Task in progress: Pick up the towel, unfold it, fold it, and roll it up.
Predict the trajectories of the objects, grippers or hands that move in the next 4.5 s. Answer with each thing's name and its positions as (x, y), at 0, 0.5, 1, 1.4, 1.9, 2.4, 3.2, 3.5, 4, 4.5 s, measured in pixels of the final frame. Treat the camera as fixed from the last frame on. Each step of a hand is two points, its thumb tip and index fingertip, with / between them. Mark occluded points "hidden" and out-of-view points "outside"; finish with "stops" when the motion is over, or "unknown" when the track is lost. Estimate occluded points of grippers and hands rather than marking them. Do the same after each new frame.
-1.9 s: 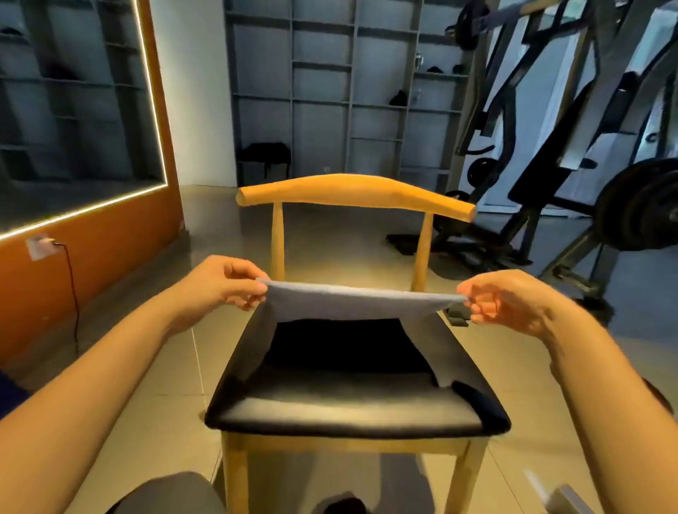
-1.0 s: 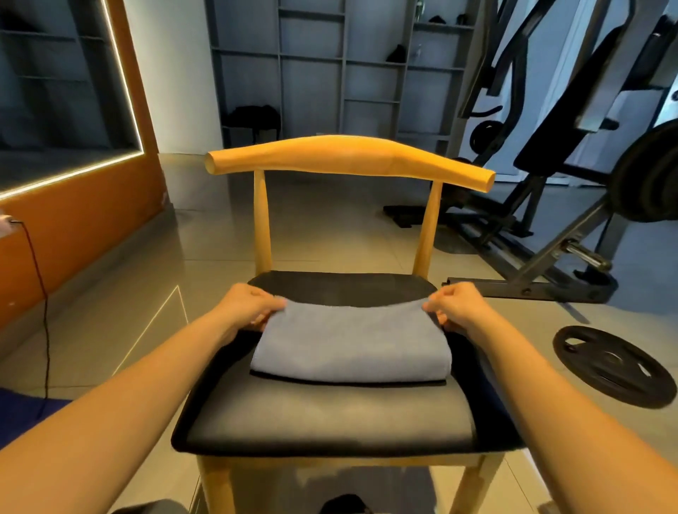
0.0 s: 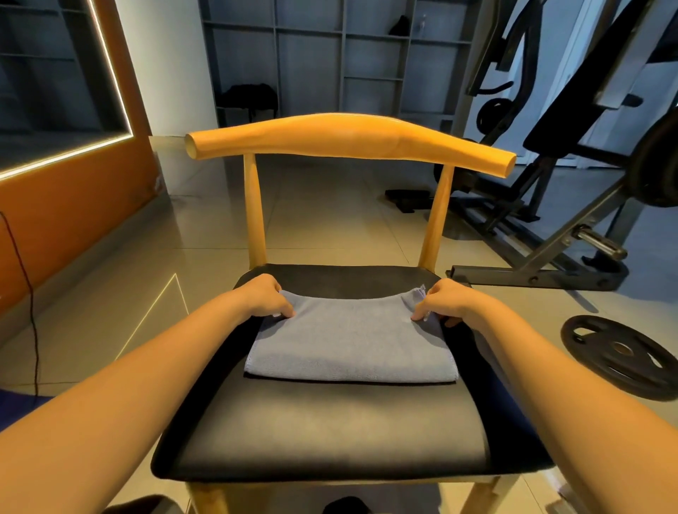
blue-grey towel: (352, 339) (348, 329) (339, 325) (340, 330) (352, 345) (335, 373) (326, 362) stops
left hand: (293, 315)/(280, 311) (284, 348)/(285, 344) (304, 259)/(290, 235) (396, 418)/(370, 387) (325, 379)/(327, 377) (326, 477)/(329, 440) (335, 466)/(323, 428) (307, 416)/(298, 427) (293, 420)/(286, 422) (295, 425)/(291, 415)
right hand: (414, 319)/(427, 313) (394, 253)/(394, 250) (418, 358)/(417, 363) (422, 344)/(422, 351) (415, 363)/(405, 367) (407, 407)/(410, 407) (374, 414)/(371, 406) (381, 405)/(384, 403) (379, 392)/(395, 389) (387, 402)/(391, 393)

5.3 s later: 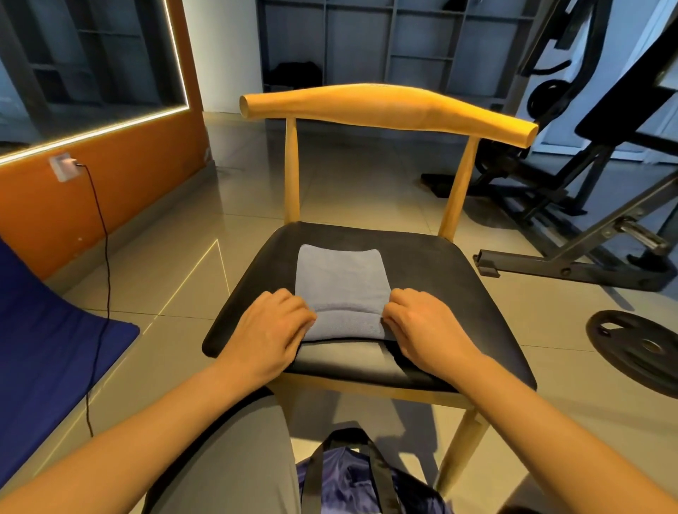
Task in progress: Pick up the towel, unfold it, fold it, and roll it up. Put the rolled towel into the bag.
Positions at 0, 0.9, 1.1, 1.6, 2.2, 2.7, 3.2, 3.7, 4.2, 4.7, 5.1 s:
blue-grey towel: (342, 295) (345, 297) (344, 295) (347, 301) (348, 299) (355, 307) (347, 300) (349, 292) (371, 325) outside outside
left hand: (313, 320)/(312, 319) (316, 295)/(299, 302) (320, 309)/(309, 305) (313, 293)/(299, 311) (331, 319)/(320, 298) (326, 283)/(309, 303) (328, 265)/(316, 283) (326, 257)/(316, 277) (357, 269)/(337, 292) (415, 423)/(360, 434) outside
right hand: (390, 323)/(392, 326) (381, 309)/(392, 314) (382, 313)/(383, 314) (388, 312)/(393, 322) (374, 325)/(385, 313) (377, 306)/(395, 314) (371, 291)/(377, 307) (374, 270)/(377, 275) (400, 294)/(393, 301) (388, 492)/(384, 482) outside

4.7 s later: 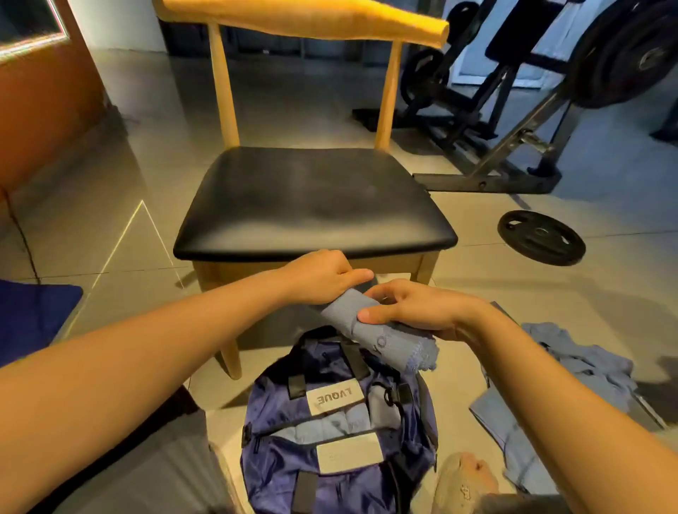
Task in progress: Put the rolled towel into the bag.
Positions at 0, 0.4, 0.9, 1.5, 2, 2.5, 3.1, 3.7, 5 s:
blue-grey towel: (377, 331) (409, 390) (397, 412) (370, 384) (381, 368) (375, 368) (375, 372) (377, 379) (382, 406)
left hand: (373, 271)/(332, 287) (387, 349)/(385, 346) (363, 381)/(358, 381) (378, 362)/(374, 367) (382, 353)/(384, 358) (385, 351)/(388, 355) (384, 363)/(383, 370) (384, 373)/(383, 378) (392, 413)/(384, 388)
right hand: (359, 313)/(355, 314) (400, 370)/(396, 372) (416, 442)/(414, 441) (392, 414)/(394, 404) (400, 395)/(406, 391) (394, 405)/(400, 398) (379, 397)/(391, 394) (390, 408)/(398, 403) (426, 470)/(419, 484)

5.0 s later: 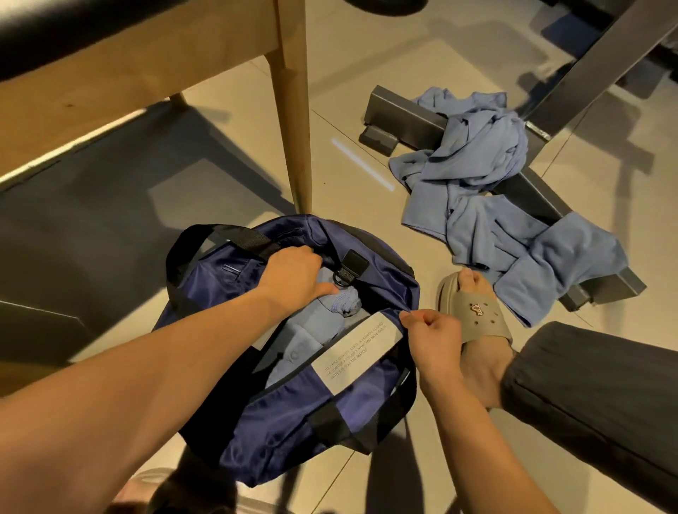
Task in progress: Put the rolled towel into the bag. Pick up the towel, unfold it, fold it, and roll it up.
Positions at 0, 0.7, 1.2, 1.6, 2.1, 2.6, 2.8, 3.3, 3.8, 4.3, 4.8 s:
blue-grey towel: (339, 301) (288, 270) (288, 270) (288, 272) (266, 266) (259, 274) (264, 274) (285, 283) hidden hidden hidden
navy duffel bag: (295, 350) (289, 345) (302, 349) (301, 352) (298, 352) (303, 351) (303, 350) (301, 352) (285, 351) (251, 259) (251, 259)
blue-grey towel: (535, 254) (535, 254) (535, 254) (535, 254) (535, 254) (535, 254) (535, 254) (535, 254) (535, 254) (521, 256) (513, 262)
left hand: (340, 285)/(314, 264) (264, 225)/(271, 229) (290, 241)/(289, 245) (293, 252)/(290, 253) (272, 233)/(276, 230) (267, 219)/(271, 217) (280, 230)/(283, 229) (295, 242)/(298, 245) (357, 224)/(338, 239) (504, 228)/(499, 224) (476, 244)/(477, 244)
right hand: (404, 316)/(407, 336) (341, 288)/(347, 312) (360, 332)/(364, 320) (333, 333)/(325, 297) (276, 293)/(273, 261) (286, 302)/(281, 272) (286, 307)/(278, 273) (276, 329)/(278, 286) (393, 261)/(390, 264) (555, 231)/(567, 221) (591, 243)/(590, 241)

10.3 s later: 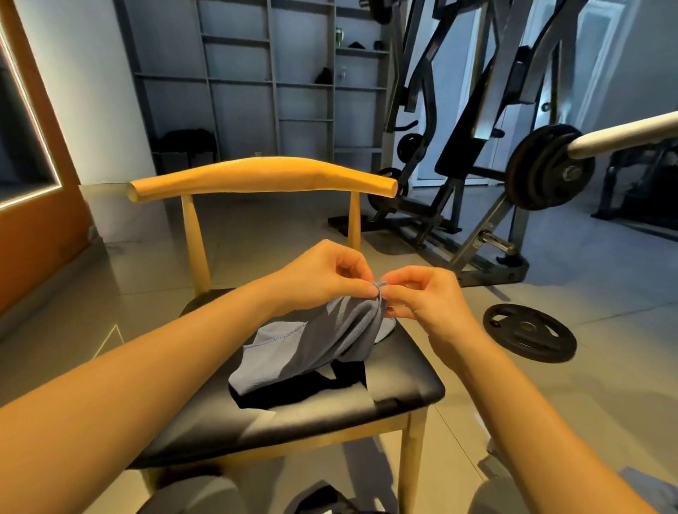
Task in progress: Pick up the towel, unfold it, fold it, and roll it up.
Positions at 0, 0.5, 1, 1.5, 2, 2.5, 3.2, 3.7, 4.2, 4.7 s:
blue-grey towel: (312, 344) (314, 349) (335, 358) (347, 352) (364, 357) (362, 362) (360, 330) (349, 310) (327, 276) (297, 267)
left hand: (378, 288)/(372, 291) (384, 299)/(372, 303) (283, 369)/(269, 371) (308, 297)/(314, 301) (390, 308)/(391, 311) (386, 323)/(393, 324) (368, 269)/(368, 267) (333, 219)/(331, 216) (229, 199)/(233, 185) (191, 192)/(197, 191)
right hand: (380, 290)/(378, 288) (380, 299)/(379, 297) (432, 346)/(427, 340) (448, 368)/(433, 362) (450, 363)/(433, 359) (398, 313)/(415, 330) (379, 262)/(381, 272) (325, 214)/(329, 228) (398, 166)/(396, 190) (384, 196)/(381, 198)

